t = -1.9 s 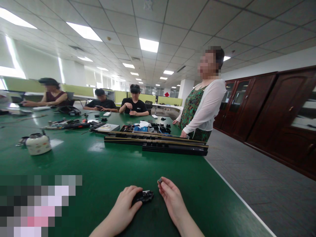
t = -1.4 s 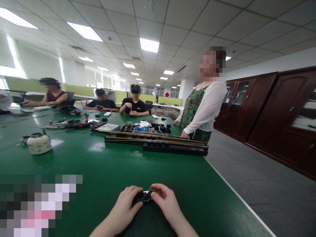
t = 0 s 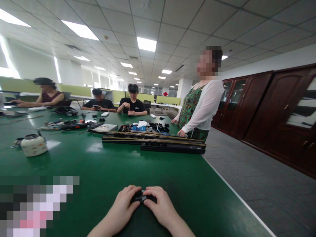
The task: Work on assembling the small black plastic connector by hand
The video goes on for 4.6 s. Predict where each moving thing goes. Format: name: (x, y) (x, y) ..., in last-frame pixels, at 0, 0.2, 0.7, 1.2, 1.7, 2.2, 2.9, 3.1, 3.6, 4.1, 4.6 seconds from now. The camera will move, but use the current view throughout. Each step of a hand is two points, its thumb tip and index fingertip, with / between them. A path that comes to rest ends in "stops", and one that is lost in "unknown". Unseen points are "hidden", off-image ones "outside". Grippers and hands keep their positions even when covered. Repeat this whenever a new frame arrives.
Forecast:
small gray connector insert: (144, 197) (144, 198) (145, 198) (144, 193) (147, 191) (145, 192) (145, 190) stops
left hand: (137, 201)/(143, 190) (137, 202)/(143, 190) (137, 201)/(143, 189) (136, 196)/(140, 187) (141, 196)/(142, 184) (142, 197)/(144, 192) (143, 199)/(143, 188) (143, 196)/(144, 190) (143, 195)/(142, 188) stops
right hand: (145, 202)/(142, 195) (146, 202)/(143, 195) (146, 204)/(144, 198) (149, 198)/(146, 188) (151, 193)/(151, 185) (149, 195)/(149, 188) (149, 193)/(149, 187) (149, 192)/(149, 186) (148, 194)/(149, 183) (148, 193)/(148, 189) (147, 192)/(149, 189)

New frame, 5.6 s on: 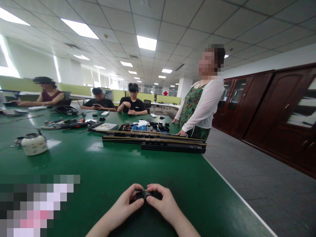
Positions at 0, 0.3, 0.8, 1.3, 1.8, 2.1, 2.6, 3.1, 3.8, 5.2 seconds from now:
small gray connector insert: (147, 193) (150, 188) (156, 181) (160, 178) (162, 177) (162, 177) (159, 179) (149, 189) (147, 197) (145, 191)
left hand: (145, 200)/(145, 192) (144, 199)/(144, 192) (143, 198)/(144, 192) (143, 199)/(144, 191) (144, 199)/(144, 192) (144, 199)/(144, 191) (144, 200)/(145, 191) (144, 200)/(145, 191) (145, 201)/(146, 193) (138, 195)/(141, 186)
right hand: (147, 198)/(147, 193) (151, 191)/(150, 185) (157, 184)/(157, 180) (163, 180)/(162, 175) (165, 178)/(164, 174) (164, 179)/(164, 175) (161, 181)/(161, 176) (149, 194)/(149, 185) (149, 203)/(145, 196) (151, 195)/(148, 187)

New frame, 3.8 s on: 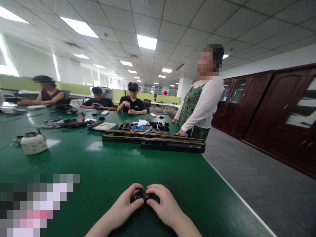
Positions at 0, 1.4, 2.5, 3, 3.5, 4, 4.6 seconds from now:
left hand: (145, 200)/(145, 191) (137, 194)/(140, 185) stops
right hand: (148, 202)/(145, 194) (151, 194)/(148, 186) stops

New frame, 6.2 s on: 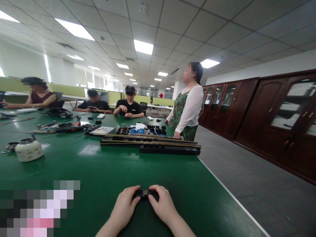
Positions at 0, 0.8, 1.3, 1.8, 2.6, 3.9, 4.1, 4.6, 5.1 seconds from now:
small gray connector insert: (145, 192) (146, 193) (146, 192) (146, 192) (146, 193) (155, 182) (156, 182) stops
right hand: (151, 196)/(149, 190) (153, 188)/(150, 187) (153, 188)/(148, 186) (147, 195)/(146, 190) (147, 197)/(145, 193) (156, 181)/(156, 178) (157, 181)/(157, 178) stops

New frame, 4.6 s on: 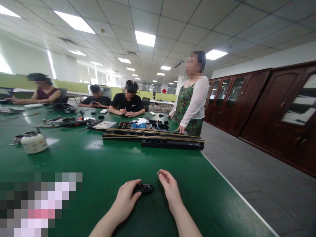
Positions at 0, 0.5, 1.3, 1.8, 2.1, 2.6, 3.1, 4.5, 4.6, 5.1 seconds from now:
small gray connector insert: (159, 173) (157, 174) (148, 183) (146, 187) (147, 189) (146, 186) (147, 183) (147, 178) stops
left hand: (138, 192)/(141, 182) (138, 193)/(142, 182) (138, 194)/(142, 182) (138, 193)/(142, 183) (138, 193)/(142, 182) (139, 190)/(142, 182) (140, 188)/(143, 179) (143, 180)/(142, 178) stops
right hand: (159, 173)/(159, 171) (158, 174)/(159, 171) (149, 186)/(148, 181) (148, 192)/(144, 187) (148, 193)/(145, 186) (151, 189)/(148, 179) (152, 187)/(152, 177) (151, 181)/(151, 178) (151, 180)/(150, 177) (151, 180)/(149, 176)

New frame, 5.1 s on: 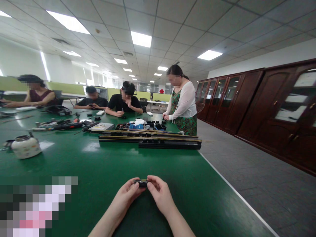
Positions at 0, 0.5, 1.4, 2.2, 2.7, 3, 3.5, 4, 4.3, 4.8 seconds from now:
small gray connector insert: (144, 180) (145, 182) (145, 183) (154, 175) (158, 173) (159, 172) (159, 172) (154, 174) (150, 177) (144, 186)
right hand: (148, 182)/(146, 177) (150, 180)/(146, 177) (145, 185)/(144, 182) (155, 175)/(155, 171) (160, 173)/(159, 170) (161, 172)/(161, 169) (161, 172)/(161, 169) (157, 174)/(157, 171) (151, 179)/(151, 174) (146, 191)/(142, 187)

